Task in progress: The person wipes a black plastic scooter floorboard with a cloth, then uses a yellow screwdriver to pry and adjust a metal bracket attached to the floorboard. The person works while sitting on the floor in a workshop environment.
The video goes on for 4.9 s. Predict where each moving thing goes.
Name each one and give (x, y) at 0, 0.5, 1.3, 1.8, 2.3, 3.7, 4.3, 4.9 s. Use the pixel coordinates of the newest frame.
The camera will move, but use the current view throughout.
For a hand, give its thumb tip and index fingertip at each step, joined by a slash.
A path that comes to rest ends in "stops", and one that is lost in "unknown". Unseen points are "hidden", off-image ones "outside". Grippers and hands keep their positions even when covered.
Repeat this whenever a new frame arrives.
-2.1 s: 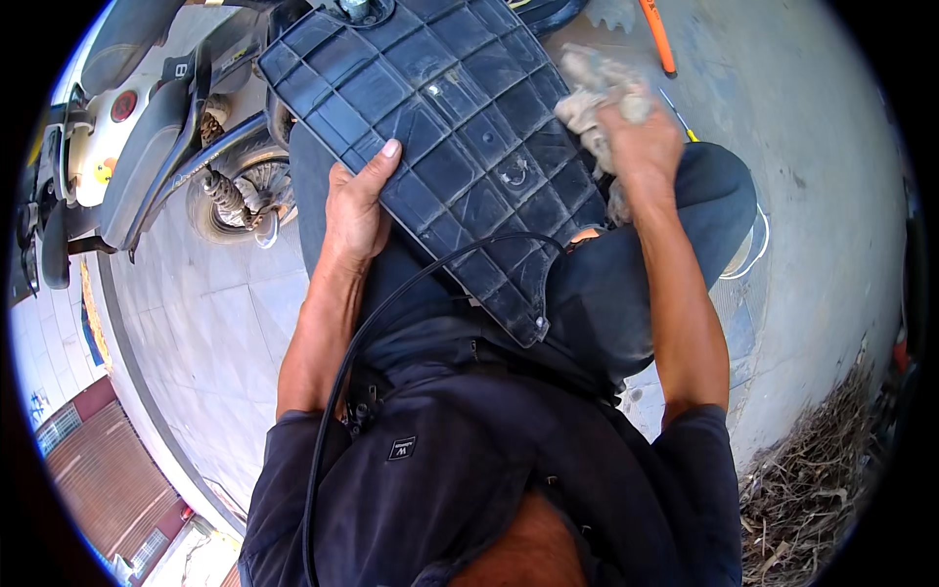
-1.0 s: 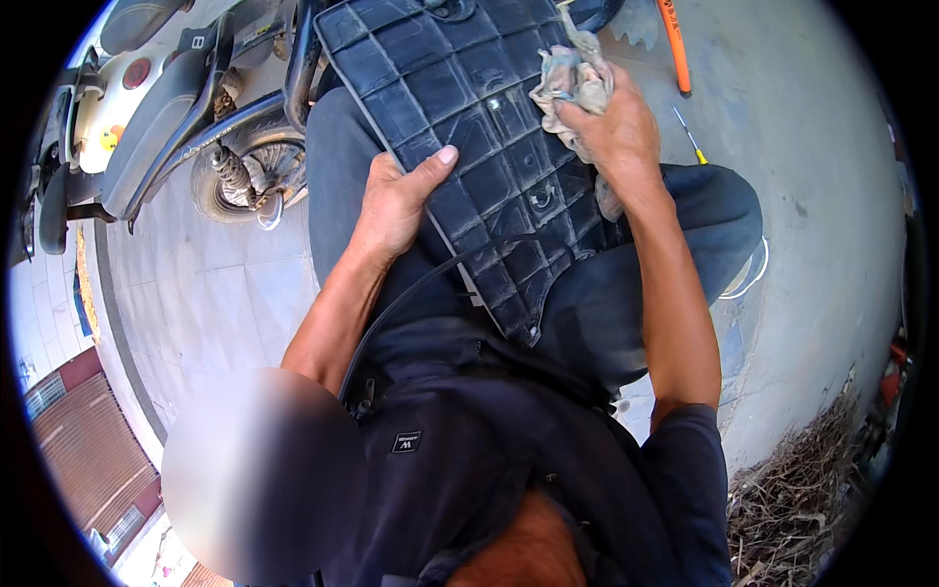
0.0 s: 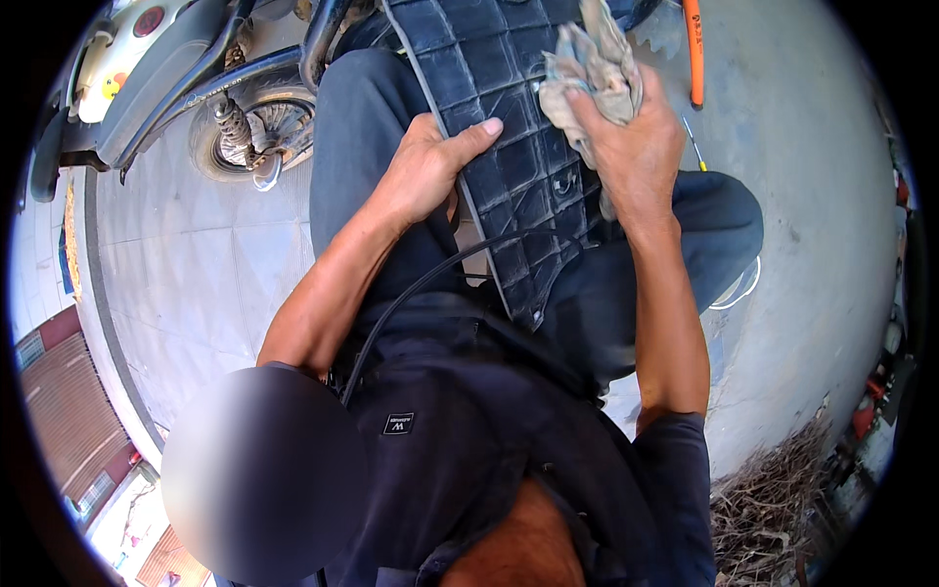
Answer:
black plastic scooter floorboard: (511, 125) (505, 123) (484, 138) (494, 80) (526, 62) (590, 53) (494, 98) (505, 70)
dirty wiping cloth: (590, 76) (674, 101) (599, 137) (621, 139) (651, 132) (689, 112) (578, 156) (574, 146)
left hand: (490, 124)/(493, 141) (435, 88)/(449, 82) (408, 74)/(427, 74) (439, 72)/(449, 67) (479, 86)/(490, 82) outside (443, 62)/(440, 57) (469, 74)/(470, 75)
right hand: (571, 93)/(613, 62) (683, 101)/(699, 93) (607, 186)/(612, 145) (651, 140)/(674, 112) (621, 72)/(627, 44) (728, 52)/(728, 38) (569, 129)/(584, 110) (603, 124)/(608, 109)

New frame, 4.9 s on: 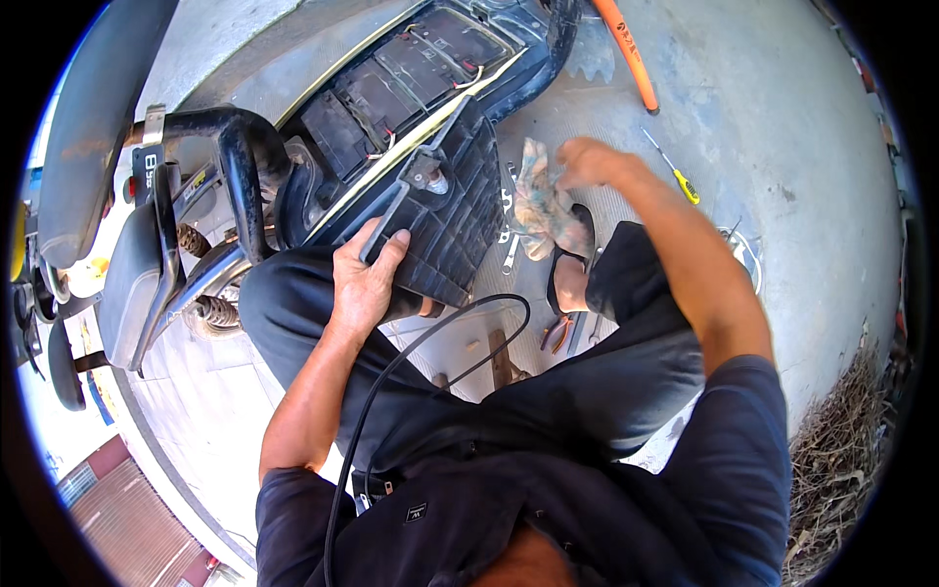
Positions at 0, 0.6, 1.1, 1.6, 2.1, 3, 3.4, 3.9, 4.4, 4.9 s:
black plastic scooter floorboard: (440, 210) (494, 201) (477, 191) (482, 176) (483, 196) (466, 269) (481, 273) (496, 284) stops
yellow screwdriver: (675, 172) (663, 154) (670, 183) (631, 166) (694, 148) (728, 255) (660, 283) (604, 361) (563, 382) (558, 389)
left hand: (405, 234)/(408, 227) (434, 255)/(435, 235) (424, 235)/(412, 225) (442, 226)/(440, 211) (429, 236)/(437, 207) (441, 292)/(424, 257) (457, 308)/(446, 269) (485, 315)/(469, 276) (492, 318)/(478, 280) (492, 317)/(477, 281)
right hand: (566, 190)/(567, 167) (653, 176)/(660, 173) (655, 171)/(654, 171) (629, 143)/(633, 146) (690, 112)/(676, 108) (789, 288)/(795, 221) (784, 352)/(792, 262) (749, 330)/(763, 261) (673, 354)/(711, 284) (668, 359)/(700, 300)

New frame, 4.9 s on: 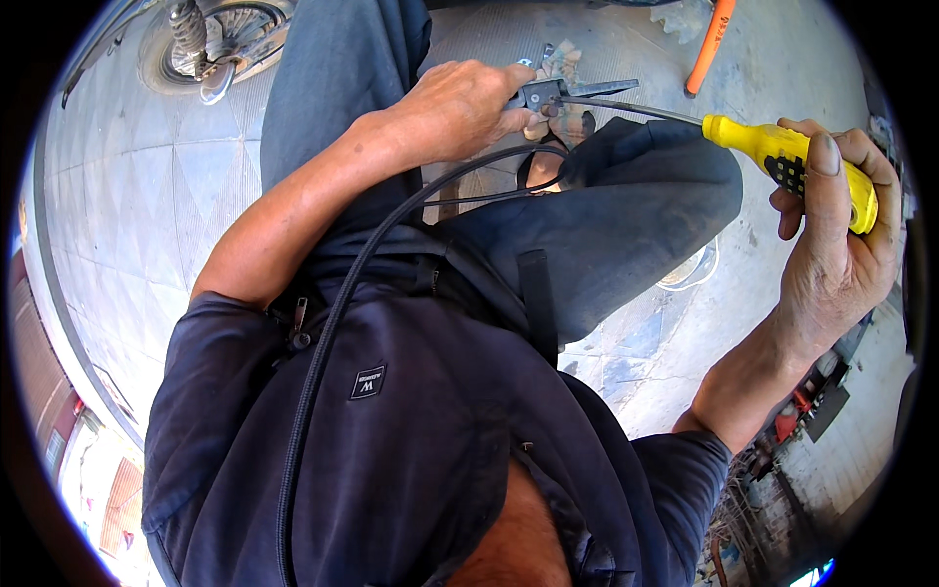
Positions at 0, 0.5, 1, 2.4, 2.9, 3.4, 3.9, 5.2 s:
black plastic scooter floorboard: (549, 94) (548, 93) (565, 105) (565, 85) stops
yellow screwdriver: (713, 128) (700, 130) (688, 123) (686, 67) (700, 77) (696, 76) (703, 85) (705, 97)
left hand: (525, 117)/(523, 80) (529, 115)/(525, 78) (548, 129)/(536, 96) (550, 108)/(536, 78) stops
right hand: (812, 144)/(822, 130) (802, 159)/(818, 125) (770, 115)/(802, 82) (759, 78)/(779, 15) (767, 48)/(808, 47) (766, 86)/(812, 39) (779, 74)/(824, 63) (793, 88)/(821, 72)

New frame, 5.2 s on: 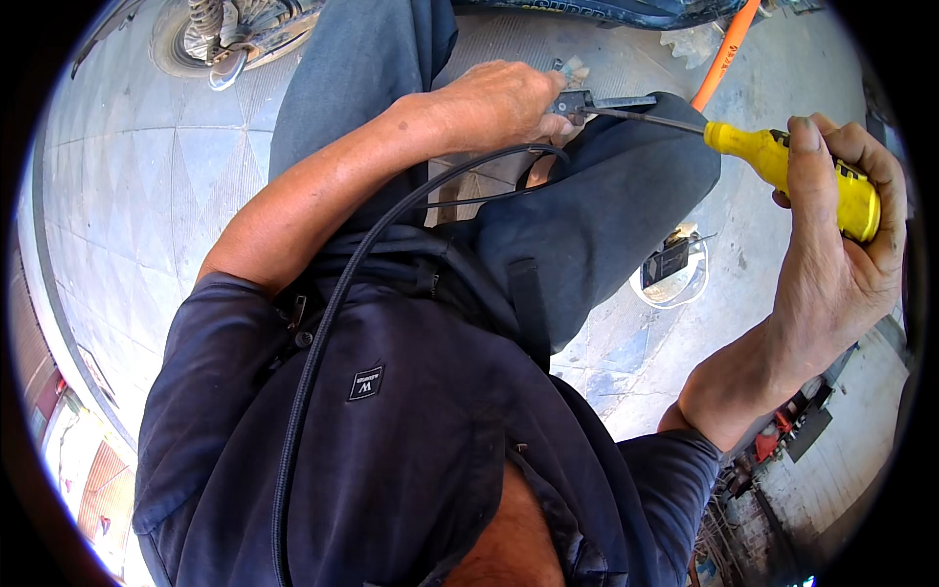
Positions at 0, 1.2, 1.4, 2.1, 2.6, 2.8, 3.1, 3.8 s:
black plastic scooter floorboard: (575, 104) (574, 102) (574, 102) (555, 91) (572, 41) (549, 42) (560, 29) (566, 43)
yellow screwdriver: (716, 135) (719, 132) (717, 134) (711, 97) (709, 8) outside outside (715, 30)
left hand: (560, 127)/(551, 93) (557, 125)/(551, 90) (559, 125)/(550, 93) (525, 107)/(528, 79) (546, 56)/(544, 30) (536, 57)/(534, 28) (556, 61)/(562, 12) (554, 73)/(564, 29)
right hand: (798, 135)/(826, 120) (786, 128)/(822, 122) (792, 134)/(825, 121) (776, 85)/(821, 79) outside unknown

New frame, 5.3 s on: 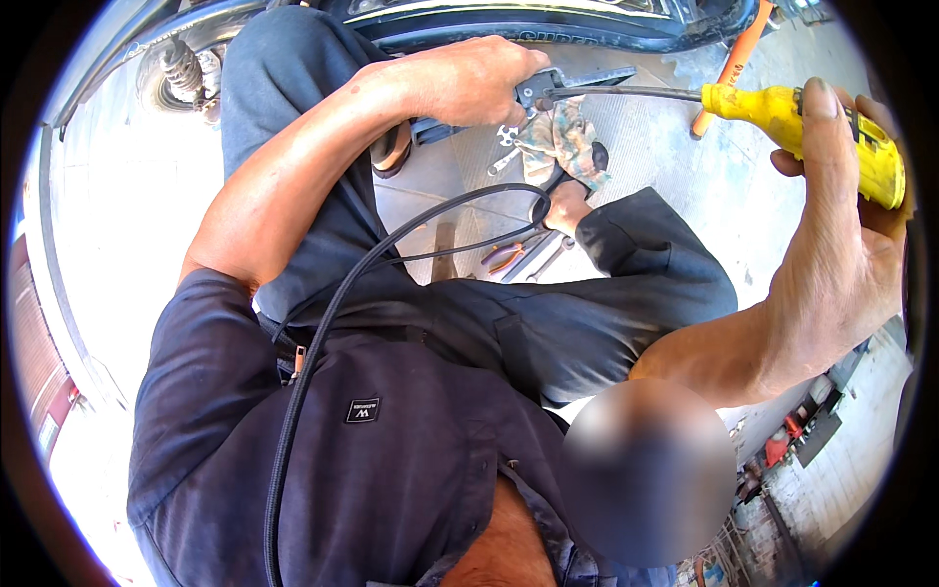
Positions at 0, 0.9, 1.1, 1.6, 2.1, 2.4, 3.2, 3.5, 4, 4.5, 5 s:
yellow screwdriver: (714, 98) (705, 110) (697, 111) (701, 109) (708, 108) (694, 110) (706, 102) (704, 106) (704, 101) (696, 88) (697, 92)
right hand: (815, 89)/(848, 96) (813, 111)/(839, 84) (807, 103)/(828, 73) (809, 101)/(836, 85) (809, 82)/(837, 87) (799, 100)/(832, 78) (799, 91)/(833, 78) (801, 101)/(840, 93) (805, 83)/(837, 83) (785, 87)/(820, 72) (799, 85)/(827, 72)

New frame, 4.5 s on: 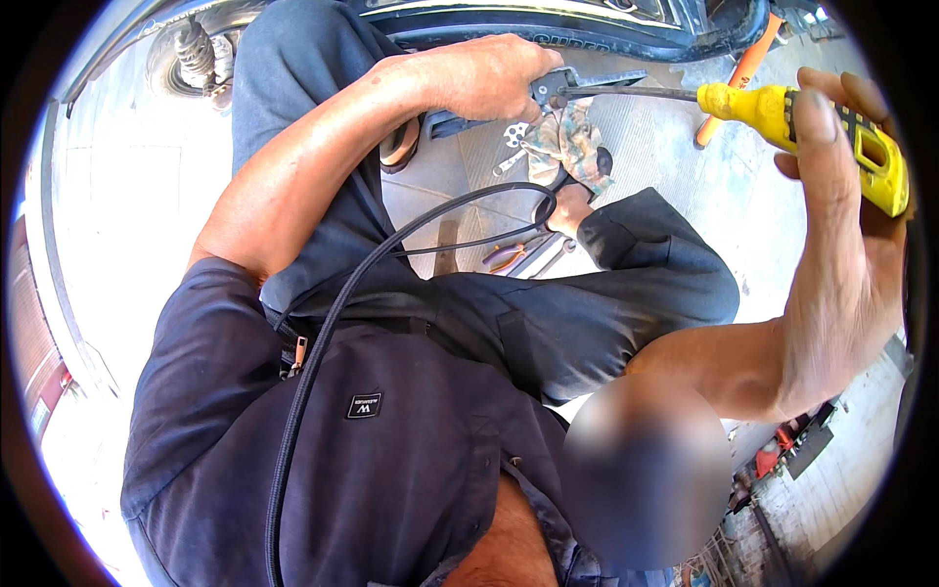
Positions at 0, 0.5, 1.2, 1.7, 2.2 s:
yellow screwdriver: (712, 98) (712, 102) (715, 100) (702, 102) (677, 94)
right hand: (794, 102)/(826, 89) (807, 101)/(833, 90) (820, 88)/(844, 109) (806, 94)/(834, 99) (783, 63)/(817, 61)

